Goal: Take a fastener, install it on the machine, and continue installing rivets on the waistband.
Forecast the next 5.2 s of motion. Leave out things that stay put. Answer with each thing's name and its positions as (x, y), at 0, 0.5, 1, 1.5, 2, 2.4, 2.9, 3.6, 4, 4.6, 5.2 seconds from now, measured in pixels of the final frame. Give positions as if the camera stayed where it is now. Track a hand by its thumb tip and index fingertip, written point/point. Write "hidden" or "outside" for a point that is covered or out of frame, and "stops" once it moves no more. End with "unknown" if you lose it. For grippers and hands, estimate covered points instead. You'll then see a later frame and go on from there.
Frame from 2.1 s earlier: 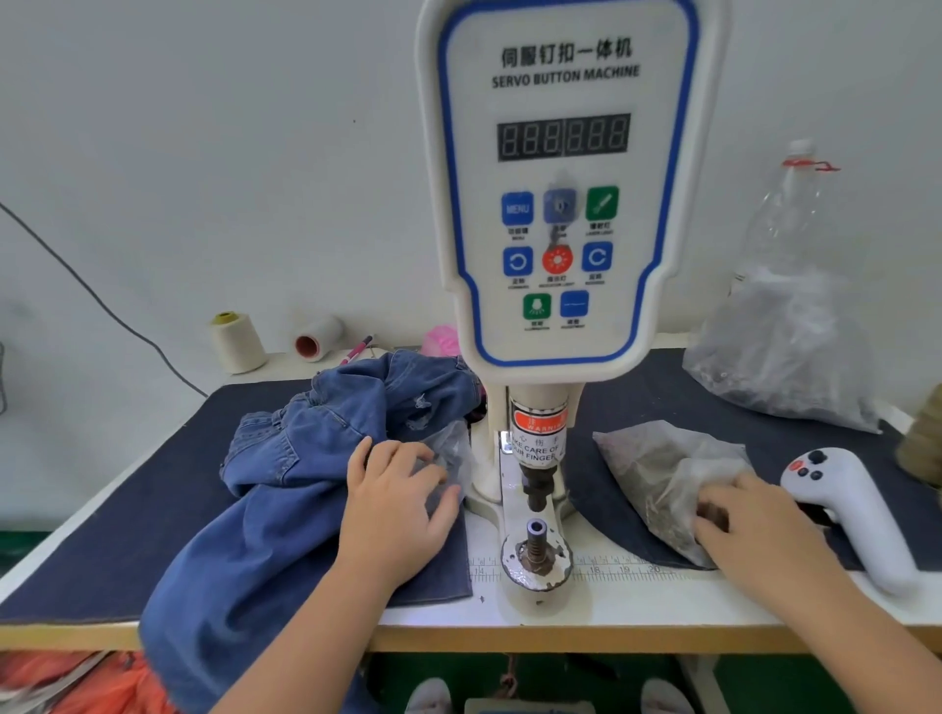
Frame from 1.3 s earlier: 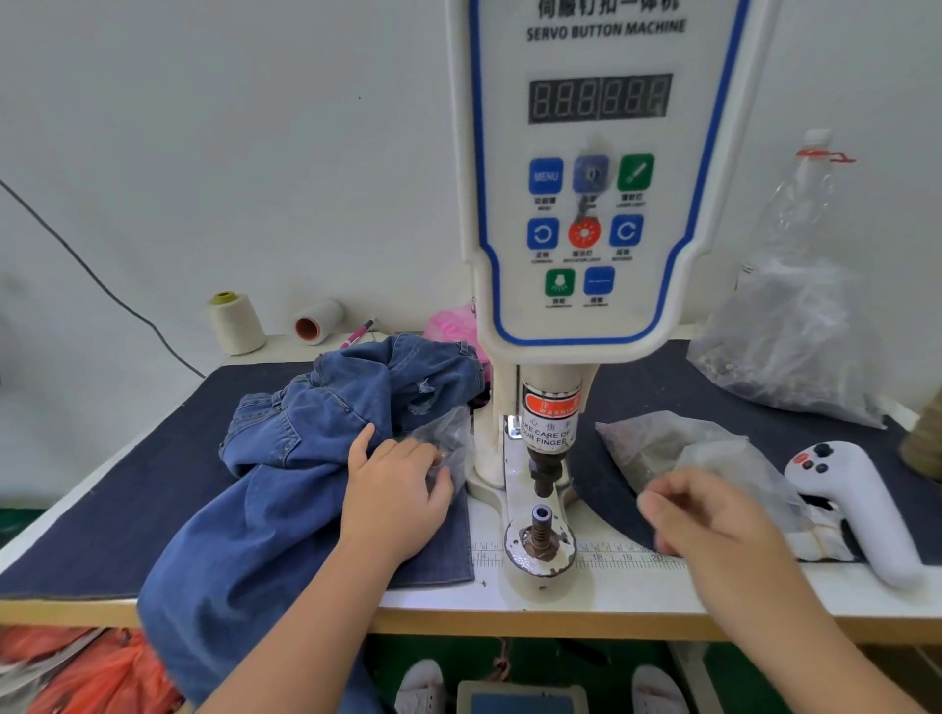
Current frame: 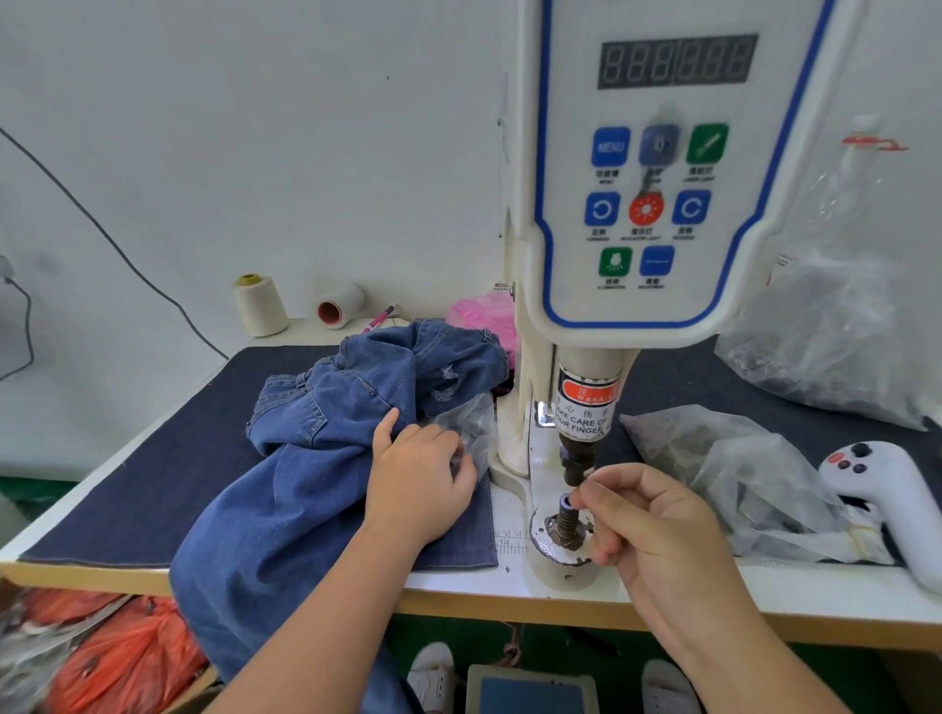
left hand: (464, 452)/(453, 467) (462, 451)/(453, 464) (464, 453)/(454, 467) (462, 453)/(452, 467) (464, 452)/(453, 469) (464, 449)/(455, 463) (424, 438)/(439, 424) (424, 429)/(420, 429) (430, 435)/(415, 421) (415, 437)/(417, 433) (416, 442)/(418, 425)
right hand: (572, 492)/(574, 478) (576, 504)/(570, 491) (576, 496)/(574, 482) (567, 494)/(580, 463) (597, 529)/(604, 472) (616, 567)/(605, 478) (661, 497)/(646, 481) (648, 504)/(633, 498) stops

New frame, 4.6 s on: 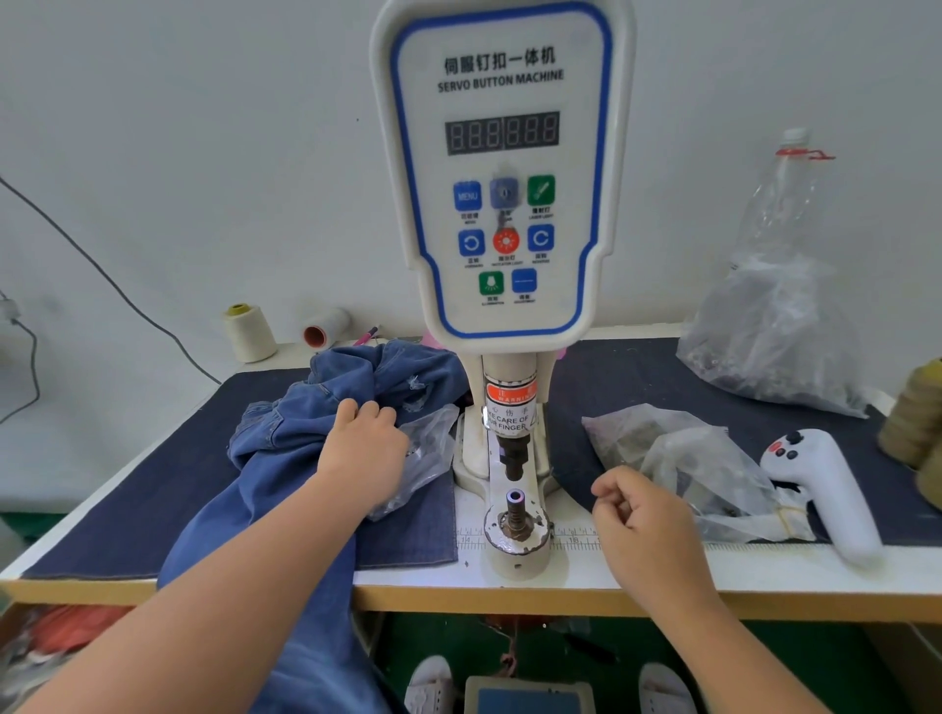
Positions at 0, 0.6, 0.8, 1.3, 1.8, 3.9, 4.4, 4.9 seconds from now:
blue ripped jeans: (287, 462) (287, 462) (287, 462) (287, 462) (287, 462) hidden (475, 636) (463, 646)
left hand: (387, 448)/(390, 444) (389, 452)/(392, 437) (389, 449)/(392, 441) (478, 468)/(482, 481) (507, 484)/(511, 500) unknown
right hand: (597, 498)/(584, 493) (599, 498)/(585, 495) (599, 498)/(585, 495) (600, 499)/(585, 496) (599, 500)/(585, 495) (535, 540)/(529, 524) (537, 595)/(560, 519) (464, 696)/(543, 660)

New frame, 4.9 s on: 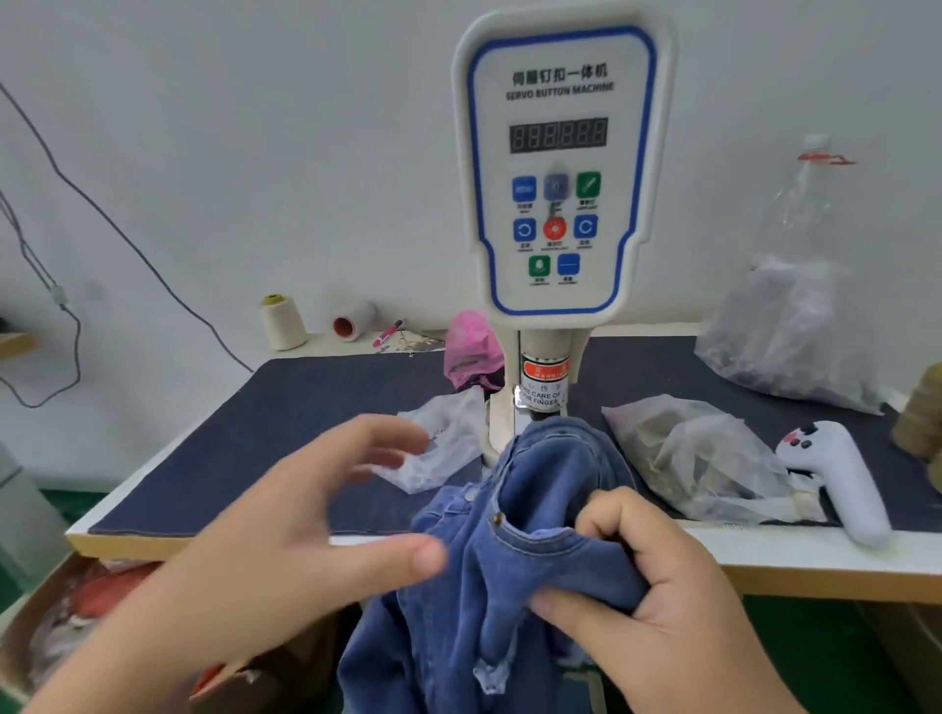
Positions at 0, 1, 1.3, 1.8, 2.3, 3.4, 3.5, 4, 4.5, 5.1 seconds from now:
blue ripped jeans: (508, 581) (477, 596) (507, 583) (543, 552) (527, 525) (535, 534) stops
left hand: (443, 588)/(446, 422) (470, 557)/(495, 488) (476, 542)/(524, 487) (530, 525)/(530, 503) (509, 462)/(526, 470) (513, 449)/(501, 455) stops
right hand: (517, 609)/(583, 586) (611, 711)/(520, 565) (562, 590)/(514, 511) (585, 456)/(568, 476) (555, 444)/(548, 447) (563, 468)/(548, 434) stops

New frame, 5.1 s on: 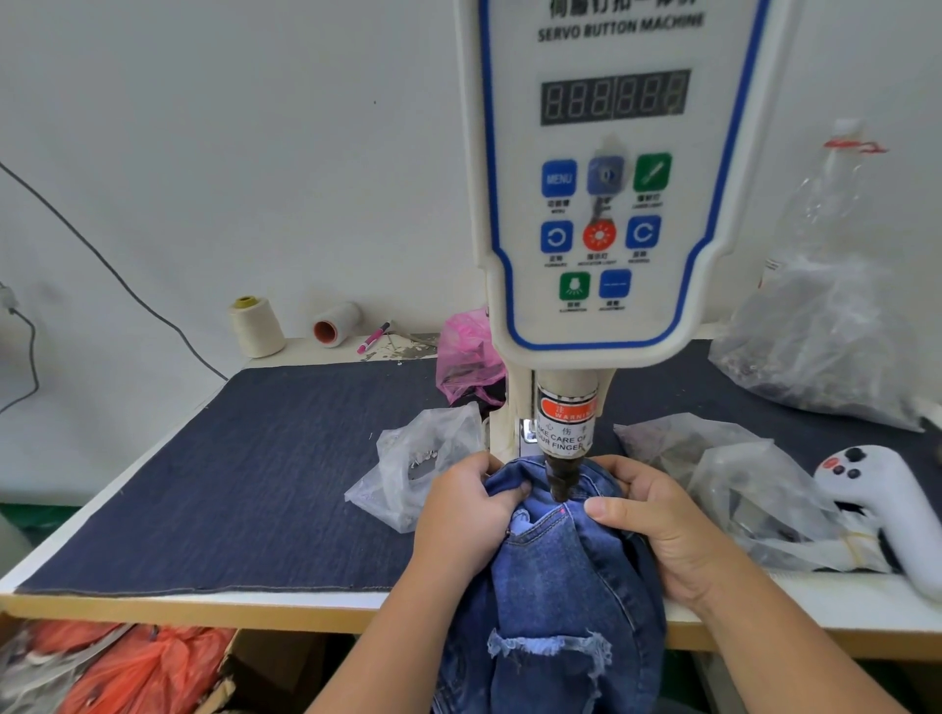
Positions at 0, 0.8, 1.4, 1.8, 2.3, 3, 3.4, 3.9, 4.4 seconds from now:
blue ripped jeans: (556, 604) (557, 605) (557, 608) (556, 610) (556, 611) (550, 650) outside outside outside
small brass rivet cap: hidden hidden hidden hidden (557, 515) (602, 584) outside hidden hidden
left hand: (524, 483)/(507, 493) (523, 483)/(507, 493) (525, 483)/(506, 492) (523, 483)/(506, 491) (523, 482)/(508, 489) (534, 526)/(526, 520) (572, 633)/(583, 603) (309, 645)/(332, 570) outside/(505, 560)
right hand: (582, 515)/(564, 474) (580, 514)/(562, 473) (578, 511)/(565, 473) (579, 514)/(563, 474) (579, 515)/(564, 475) (609, 546)/(582, 500) (645, 676)/(616, 573) outside (665, 578)/(665, 516)

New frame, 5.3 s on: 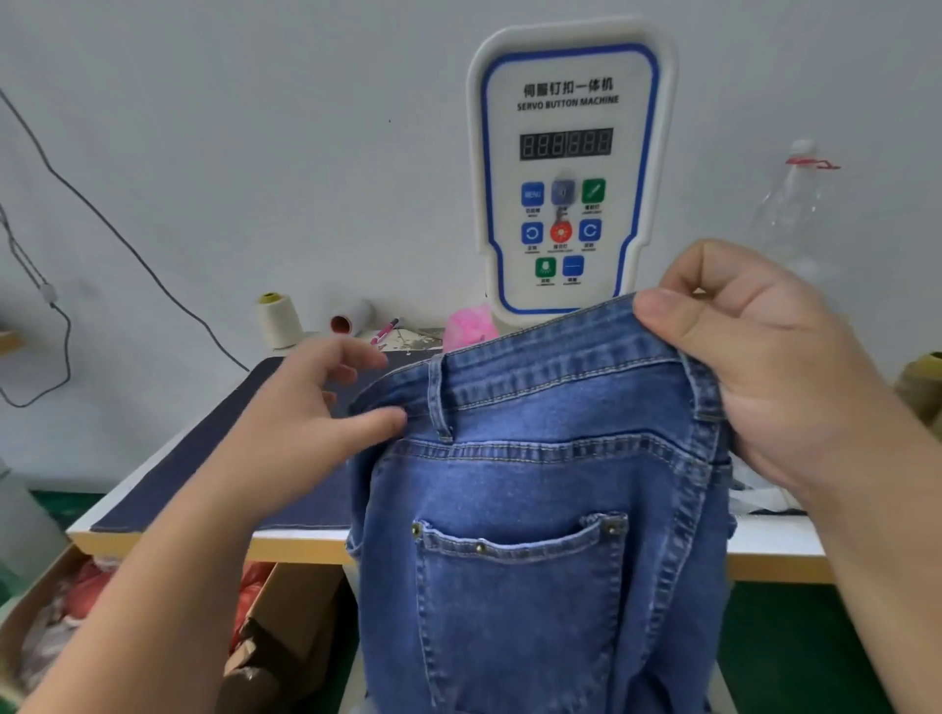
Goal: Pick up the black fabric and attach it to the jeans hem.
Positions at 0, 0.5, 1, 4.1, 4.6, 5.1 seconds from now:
blue ripped jeans: (537, 523) (594, 523) (497, 542) (432, 615) (345, 568) (472, 559)
left hand: (409, 409)/(388, 374) (676, 599)/(593, 464) (446, 385)/(469, 371) (439, 422)/(462, 421) unknown
right hand: (627, 295)/(673, 325) (521, 336)/(587, 354) (567, 533)/(548, 500) (478, 560)/(441, 452) (449, 582)/(432, 523) (587, 494)/(544, 469)

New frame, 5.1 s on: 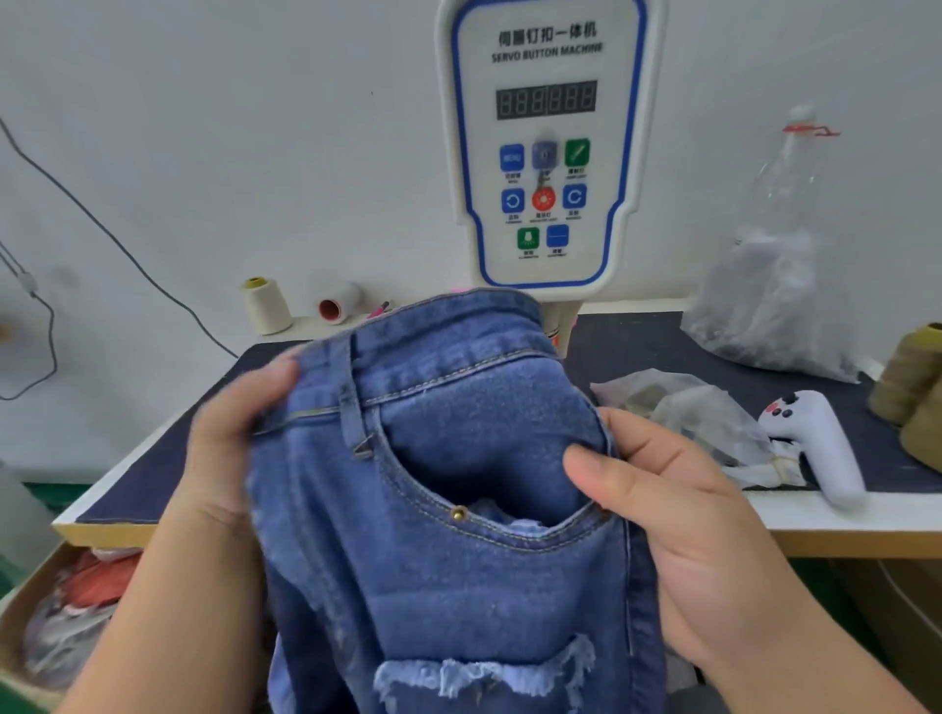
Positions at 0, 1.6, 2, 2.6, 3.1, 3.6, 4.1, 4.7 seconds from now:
blue ripped jeans: (456, 545) (352, 318) (274, 303) (326, 431) (320, 416) (340, 452) stops
small clear plastic bag of tacks: (439, 388) (439, 388) (439, 388) (439, 388) (439, 388) (413, 410) stops
right hand: (569, 476)/(528, 451) (304, 373)/(305, 326) (244, 328)/(270, 278) (336, 532)/(345, 477) (369, 466)/(334, 463) (441, 433)/(432, 423) (440, 428)/(429, 410) (428, 427)/(416, 405)

